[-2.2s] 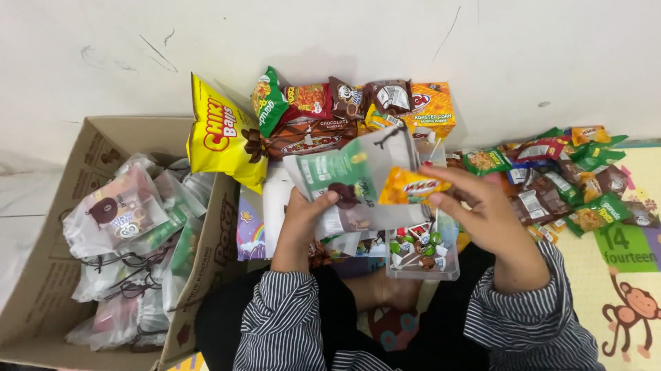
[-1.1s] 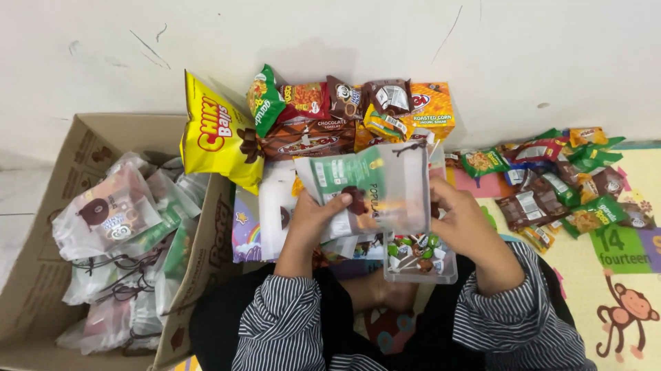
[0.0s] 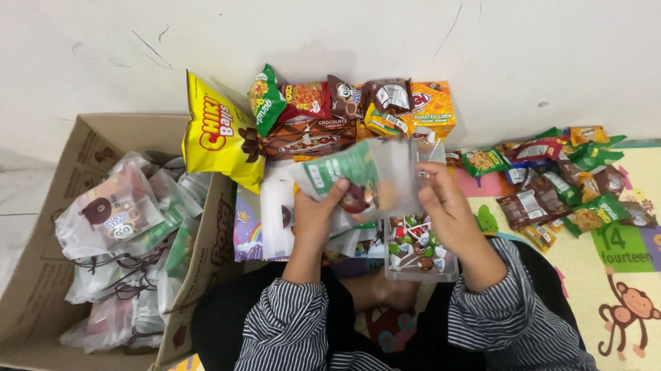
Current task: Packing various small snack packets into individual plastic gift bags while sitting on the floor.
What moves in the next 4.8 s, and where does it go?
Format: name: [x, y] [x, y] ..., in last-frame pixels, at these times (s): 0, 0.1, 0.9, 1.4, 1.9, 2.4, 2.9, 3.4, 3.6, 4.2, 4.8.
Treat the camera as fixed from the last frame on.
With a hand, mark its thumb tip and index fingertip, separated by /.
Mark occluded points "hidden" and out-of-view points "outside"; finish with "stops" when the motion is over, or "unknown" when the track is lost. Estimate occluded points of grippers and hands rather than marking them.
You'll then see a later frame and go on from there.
frosted drawstring gift bag with bear print: [353, 180] [357, 175] [376, 177] [375, 180] [378, 178] [381, 169] [379, 172] [381, 170] [380, 170] [383, 172] [382, 177]
small orange wafer packet: [380, 196] [377, 193] [397, 201] [390, 203] [397, 196] [404, 186] [400, 187] [405, 184] [403, 183] [408, 184] [403, 192]
left hand: [351, 181]/[342, 180] [351, 179]/[339, 177] [350, 183]/[341, 174] [348, 183]/[338, 173] [374, 205]/[332, 164] [380, 209]/[338, 158] [382, 213]/[328, 154] [368, 195]/[343, 162] [381, 206]/[344, 162] [377, 200]/[332, 158] [349, 181]/[332, 155]
right hand: [420, 189]/[412, 170] [393, 220]/[403, 181] [395, 205]/[409, 194] [394, 211]/[402, 206] [404, 201]/[410, 191] [397, 199]/[413, 182] [404, 192]/[412, 189] [394, 191]/[412, 186] [397, 186]/[414, 183] [404, 194]/[416, 189] [425, 185]/[425, 183]

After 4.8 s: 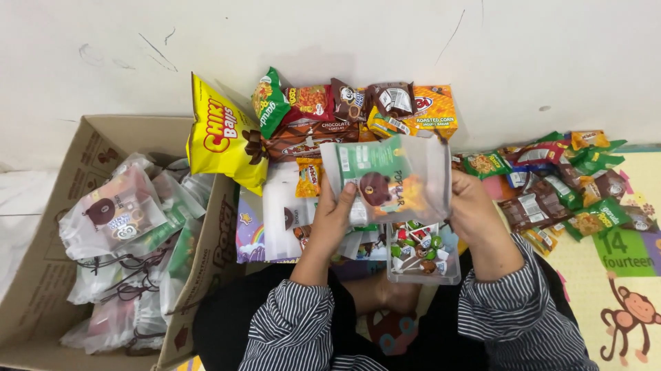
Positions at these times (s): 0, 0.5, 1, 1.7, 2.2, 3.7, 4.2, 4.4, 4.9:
frosted drawstring gift bag with bear print: [386, 179] [385, 180] [389, 192] [385, 195] [381, 182] [359, 181] [417, 168] [406, 165] [392, 177]
small orange wafer packet: [407, 195] [393, 185] [374, 202] [374, 208] [385, 201] hidden hidden hidden hidden
left hand: [354, 183]/[337, 157] [381, 221]/[355, 171] [380, 223]/[358, 178] [387, 218]/[368, 186] [382, 218]/[366, 185] [338, 194]/[326, 170] [356, 199]/[358, 184] [370, 196]/[339, 156] [377, 210]/[358, 181]
right hand: [429, 187]/[428, 186] [413, 186]/[414, 177] [421, 224]/[412, 210] [410, 212]/[414, 191] [426, 200]/[418, 200] [436, 192]/[429, 147] [432, 189]/[442, 159] [413, 192]/[431, 160] [472, 164]/[478, 146]

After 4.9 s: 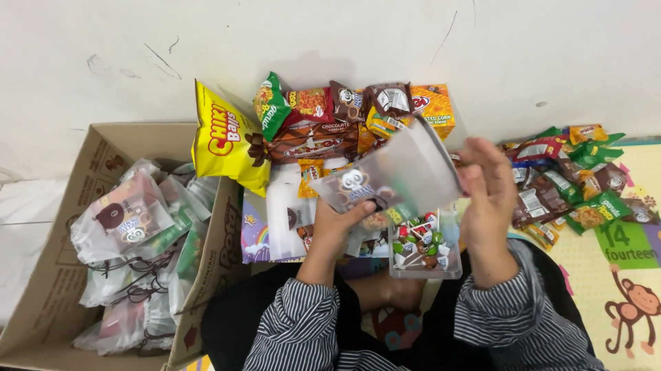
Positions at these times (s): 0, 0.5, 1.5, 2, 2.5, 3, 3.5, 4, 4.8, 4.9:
frosted drawstring gift bag with bear print: [390, 177] [396, 201] [327, 206] [333, 185] [358, 182] [370, 193] [368, 169] [425, 168] [392, 200] [391, 202]
green lollipop: hidden hidden hidden [413, 214] [448, 173] hidden hidden hidden hidden hidden
left hand: [376, 210]/[358, 183] [380, 219]/[367, 193] [280, 205]/[306, 187] [292, 195]/[309, 176] [321, 192]/[324, 180] [347, 200]/[339, 182] [322, 189]/[339, 176] [365, 191]/[342, 164] [365, 201]/[355, 190] [362, 199]/[358, 195]
right hand: [468, 162]/[474, 144] [441, 180]/[452, 157] [407, 240]/[408, 220] [409, 227]/[403, 208] [461, 200]/[471, 185] [425, 206]/[414, 190] [419, 203]/[457, 149] [466, 167]/[470, 153] [425, 187]/[423, 182] [423, 188]/[421, 181]

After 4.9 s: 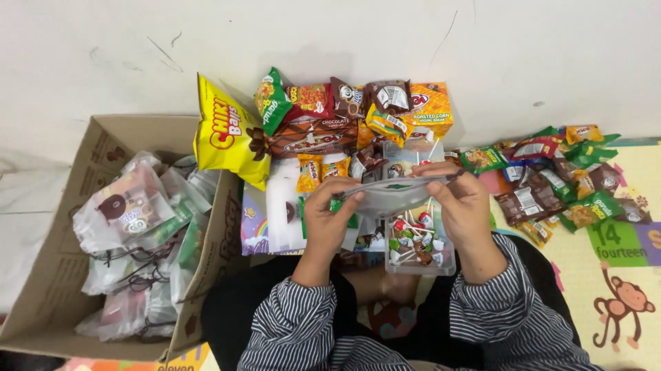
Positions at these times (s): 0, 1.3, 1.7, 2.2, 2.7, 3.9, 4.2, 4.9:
frosted drawstring gift bag with bear print: [393, 196] [391, 191] [380, 192] [395, 232] [300, 232] [108, 294] [111, 303] [111, 303]
left hand: [363, 193]/[359, 189] [293, 197]/[294, 192] [370, 235]/[330, 176] [400, 267]/[384, 219] [320, 266]/[285, 235] [118, 285]/[72, 281] [241, 237]/[222, 217] [424, 275]/[423, 235]
right hand: [424, 183]/[422, 176] [504, 156]/[483, 154] [393, 204]/[399, 183] [399, 248]/[397, 219] [422, 242]/[430, 202] [341, 261]/[336, 259] [337, 281]/[330, 272] [553, 171]/[562, 152]

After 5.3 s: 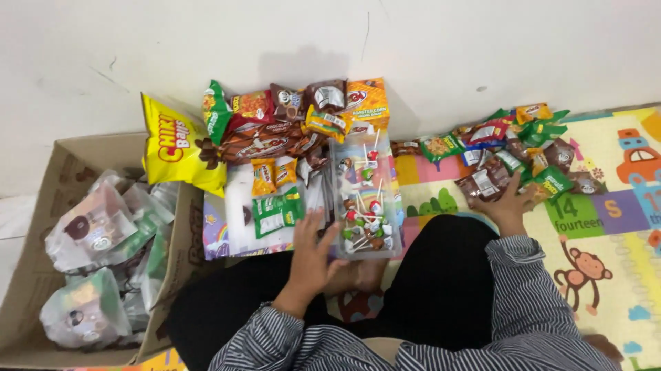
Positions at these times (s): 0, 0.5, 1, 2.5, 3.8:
brown snack packet with white label: [485, 182] [492, 175] [490, 159] [269, 90] [269, 90]
bunch of green snack packets: [549, 184] [549, 184] [549, 184] [549, 184] [465, 166]
left hand: [348, 258]/[339, 221] [320, 232]/[312, 213] [318, 231]/[310, 212] [338, 237]/[336, 210] [320, 220]/[283, 195]
right hand: [470, 201]/[520, 173] [475, 186]/[502, 167] [479, 168]/[501, 149] [531, 146]/[573, 137] [492, 171]/[484, 154]

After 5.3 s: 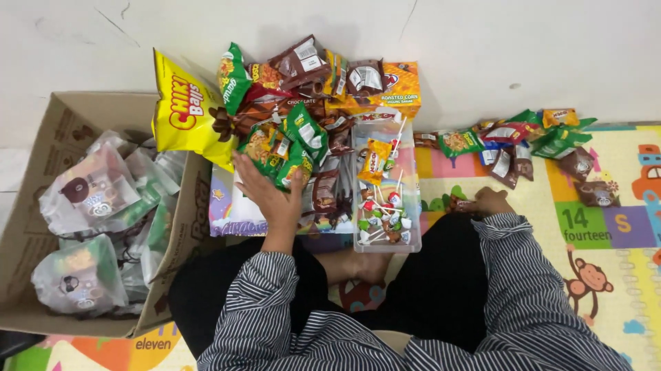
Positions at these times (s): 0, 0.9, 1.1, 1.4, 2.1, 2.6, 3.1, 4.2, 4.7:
small orange wafer packet: hidden hidden hidden [457, 195] [416, 69] [389, 72] [389, 72] hidden hidden
small brown wafer packet: [462, 205] [428, 188] [449, 184] [459, 191] [433, 80] [415, 54] [413, 62] [391, 71] [391, 71]
left hand: [304, 168]/[243, 154] [298, 165]/[249, 153] [298, 166]/[249, 152] [301, 167]/[252, 153] [310, 170]/[248, 156] [309, 172]/[250, 157] [310, 171]/[252, 156] [307, 172]/[257, 153] [303, 172]/[257, 152]
right hand: [458, 208]/[477, 196] [427, 195]/[431, 179] [445, 197]/[475, 179] [459, 198]/[476, 195] [421, 96]/[437, 89] [407, 68]/[412, 83] [391, 86]/[413, 48] [406, 61]/[412, 50] [543, 136]/[584, 123]

